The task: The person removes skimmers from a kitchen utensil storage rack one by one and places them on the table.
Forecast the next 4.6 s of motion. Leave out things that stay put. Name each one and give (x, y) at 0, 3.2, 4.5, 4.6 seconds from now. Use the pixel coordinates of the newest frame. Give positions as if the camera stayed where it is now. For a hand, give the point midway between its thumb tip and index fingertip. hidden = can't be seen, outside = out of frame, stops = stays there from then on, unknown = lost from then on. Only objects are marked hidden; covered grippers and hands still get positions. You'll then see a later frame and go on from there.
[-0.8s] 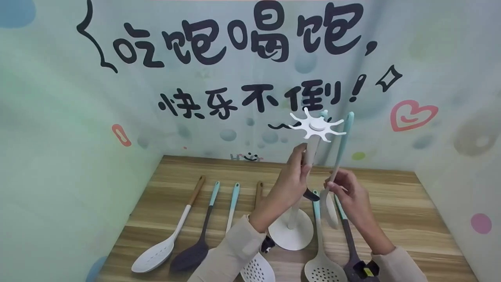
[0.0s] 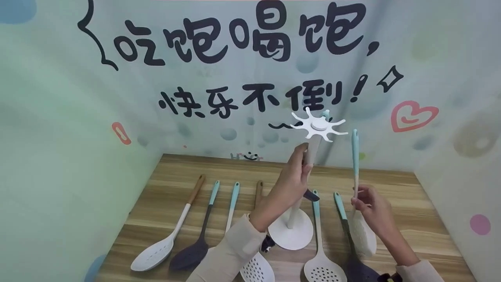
white skimmer with teal handle: (356, 192) (374, 239) (362, 215) (362, 215)
right hand: (352, 188) (370, 220) (311, 162) (309, 161)

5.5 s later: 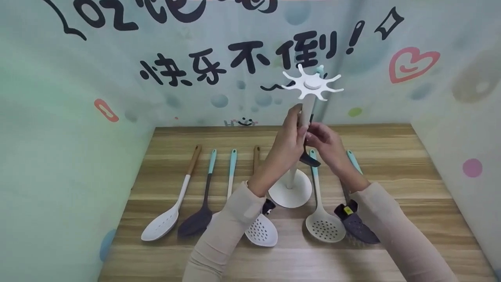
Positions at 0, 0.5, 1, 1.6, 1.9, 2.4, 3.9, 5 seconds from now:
dark skimmer with teal handle: (312, 120) (316, 117) (334, 117) (369, 134) (382, 149) (399, 169) (397, 195) (397, 195)
right hand: (303, 124) (308, 121) (325, 122) (362, 133) (378, 145) (394, 163) (395, 191) unknown

